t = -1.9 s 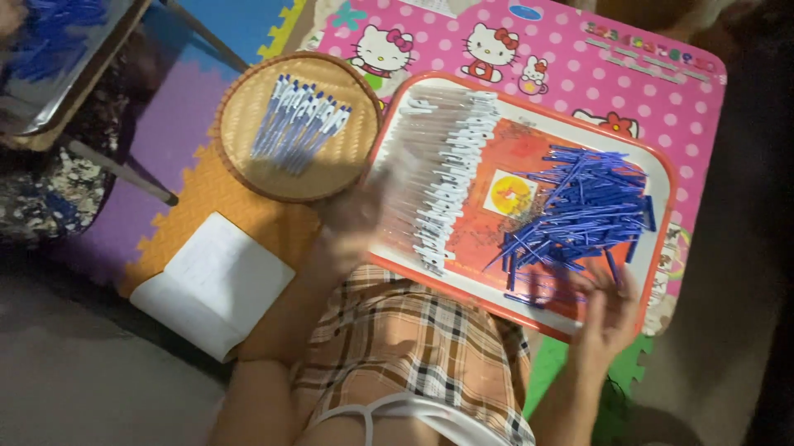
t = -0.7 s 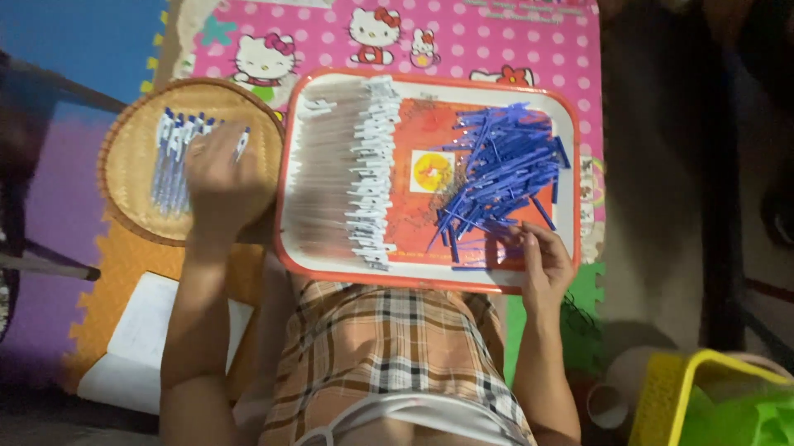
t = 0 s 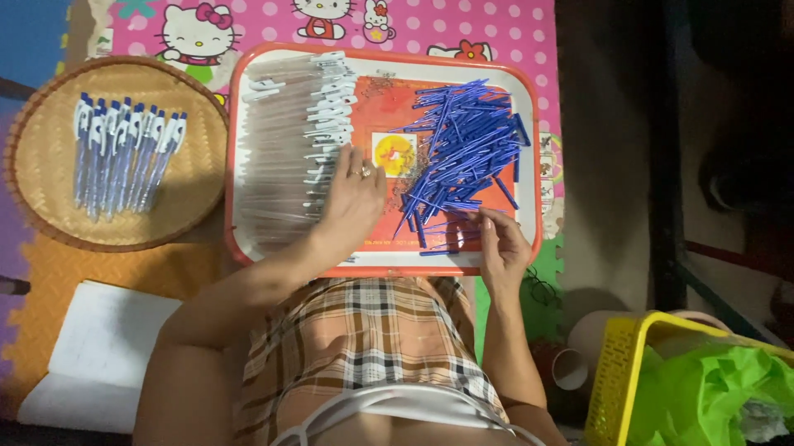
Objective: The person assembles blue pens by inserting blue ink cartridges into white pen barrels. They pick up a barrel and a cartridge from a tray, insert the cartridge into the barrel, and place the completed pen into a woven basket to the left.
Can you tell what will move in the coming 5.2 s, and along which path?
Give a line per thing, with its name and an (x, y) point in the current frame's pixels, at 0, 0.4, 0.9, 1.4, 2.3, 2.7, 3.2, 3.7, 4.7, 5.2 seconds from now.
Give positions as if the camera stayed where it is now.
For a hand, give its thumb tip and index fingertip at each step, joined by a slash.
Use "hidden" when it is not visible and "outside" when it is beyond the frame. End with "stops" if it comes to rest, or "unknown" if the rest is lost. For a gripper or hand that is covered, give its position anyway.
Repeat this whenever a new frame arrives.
clear pen barrel with white clip: hidden hidden hidden hidden hidden hidden hidden hidden (338, 233) (363, 265)
thin blue ink cartridge: hidden hidden (499, 143) (532, 177) (477, 271) (477, 272) (463, 270) (450, 260) (460, 245) (451, 259)
small metal spring: hidden hidden (406, 247) (402, 239) (408, 266) (409, 268) (418, 276) (418, 262) (419, 243) hidden
left hand: (374, 187)/(380, 168) (403, 205)/(407, 204) (404, 257)/(408, 250) (401, 250)/(406, 243) (405, 270)/(419, 262) (405, 272)/(416, 261) (418, 275)/(424, 268) (426, 280)/(429, 247) (363, 233)/(369, 230) (378, 272)/(387, 261)
right hand: (487, 221)/(482, 208) (487, 220)/(481, 208) (509, 153)/(499, 128) (534, 185)/(542, 179) (513, 278)/(520, 271) (508, 275)/(515, 268) (501, 264)/(495, 260) (459, 254)/(449, 247) (489, 250)/(485, 241) (460, 261)/(456, 251)

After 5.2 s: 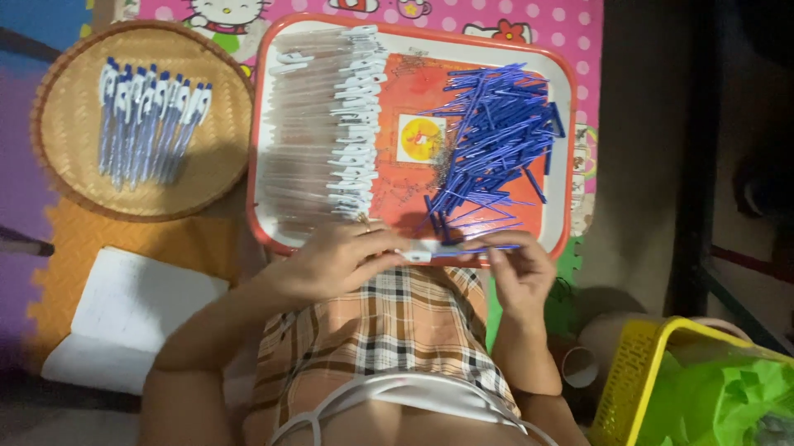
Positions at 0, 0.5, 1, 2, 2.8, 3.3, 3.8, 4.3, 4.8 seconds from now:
clear pen barrel with white clip: (385, 249) (404, 265) (406, 257) (406, 256) (406, 250) (420, 261) (423, 260) (416, 239) (419, 251)
dark blue pen plunger: (535, 186) (535, 186) (535, 186) (536, 209) (531, 212) (470, 253) (443, 263) (442, 251) (453, 257)
left hand: (400, 257)/(410, 246) (413, 264)/(418, 242) (410, 262)/(411, 234) (402, 254)/(407, 234) (406, 251)/(410, 228) (418, 259)/(434, 230) (421, 263)/(434, 236) (416, 248)/(418, 220) (423, 262)/(418, 231)
right hand: (484, 251)/(481, 240) (428, 245)/(418, 224) (495, 217)/(499, 192) (542, 226)/(543, 211) (538, 227)/(541, 213) (472, 264)/(472, 249) (447, 269)/(443, 258) (441, 261)/(441, 248) (460, 262)/(474, 254)

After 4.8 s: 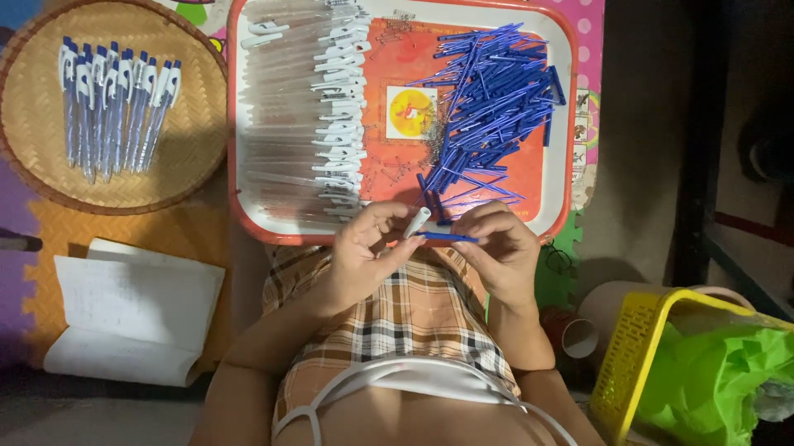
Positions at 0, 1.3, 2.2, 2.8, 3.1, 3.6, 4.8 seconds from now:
clear pen barrel with white clip: (411, 232) (420, 240) (430, 249) (444, 240) (443, 250) (455, 251) (455, 239)
dark blue pen plunger: (447, 237) (489, 218) (475, 222) (478, 209) (476, 234) (496, 219) (491, 222)
left hand: (416, 243)/(409, 211) (433, 249)/(432, 221) (437, 261)/(444, 238) (437, 276)/(457, 236) (440, 285)/(459, 242) (445, 287)/(467, 247) (434, 253)/(446, 237)
right hand: (455, 241)/(469, 233) (485, 223)/(494, 205) (471, 228)/(461, 223) (480, 226)/(485, 195) (482, 237)/(478, 213) (507, 218)/(493, 214) (453, 246)/(434, 223)

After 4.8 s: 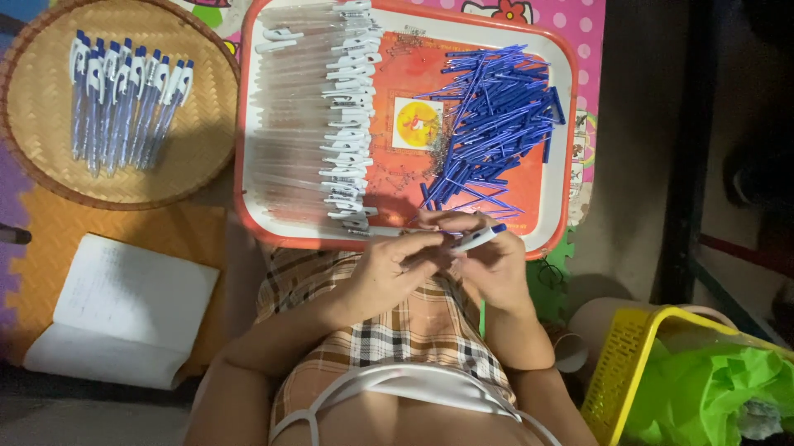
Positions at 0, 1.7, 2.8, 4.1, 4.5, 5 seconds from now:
clear pen barrel with white clip: (464, 244) (62, 96) stops
thin blue ink cartridge: hidden hidden hidden (505, 124) (532, 126) (524, 171)
left hand: (438, 258)/(450, 244) (97, 90)/(107, 105) (380, 158)/(390, 150) (398, 190)/(399, 191) (397, 185)/(416, 180) (404, 190)/(406, 190)
right hand: (459, 251)/(441, 228) (540, 208)/(569, 181) (514, 205)/(524, 182) (495, 141)/(488, 140) (546, 134)/(546, 129) (550, 158)/(567, 143)

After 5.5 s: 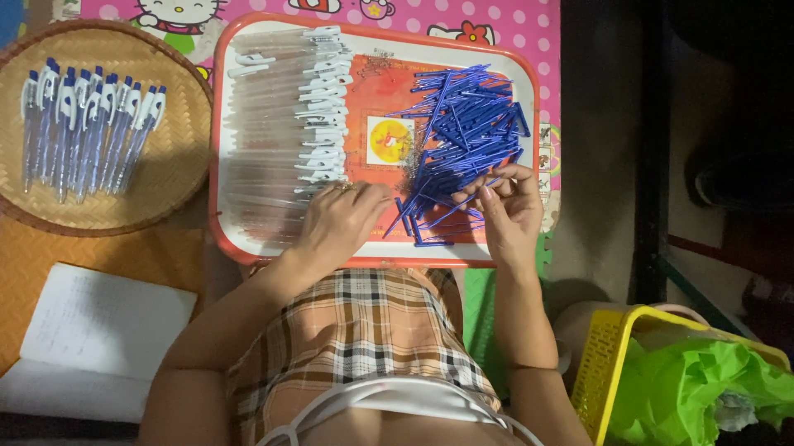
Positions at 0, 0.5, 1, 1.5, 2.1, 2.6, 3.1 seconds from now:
thin blue ink cartridge: (471, 198) (477, 232) (541, 211) (533, 212) (532, 214) (507, 213) (489, 250)
small metal spring: hidden hidden hidden hidden hidden (386, 179) (413, 247)
left hand: (388, 200)/(388, 196) (385, 185)/(380, 180) (367, 163)/(369, 163) (386, 171)/(386, 167) (376, 190)/(375, 186) (380, 189)/(387, 185) (410, 250)/(411, 246)
right hand: (485, 188)/(500, 170) (486, 213)/(485, 199) (514, 213)/(510, 210) (509, 215)/(506, 216) (505, 215)/(502, 212) (495, 211)/(488, 206) (501, 251)/(493, 247)

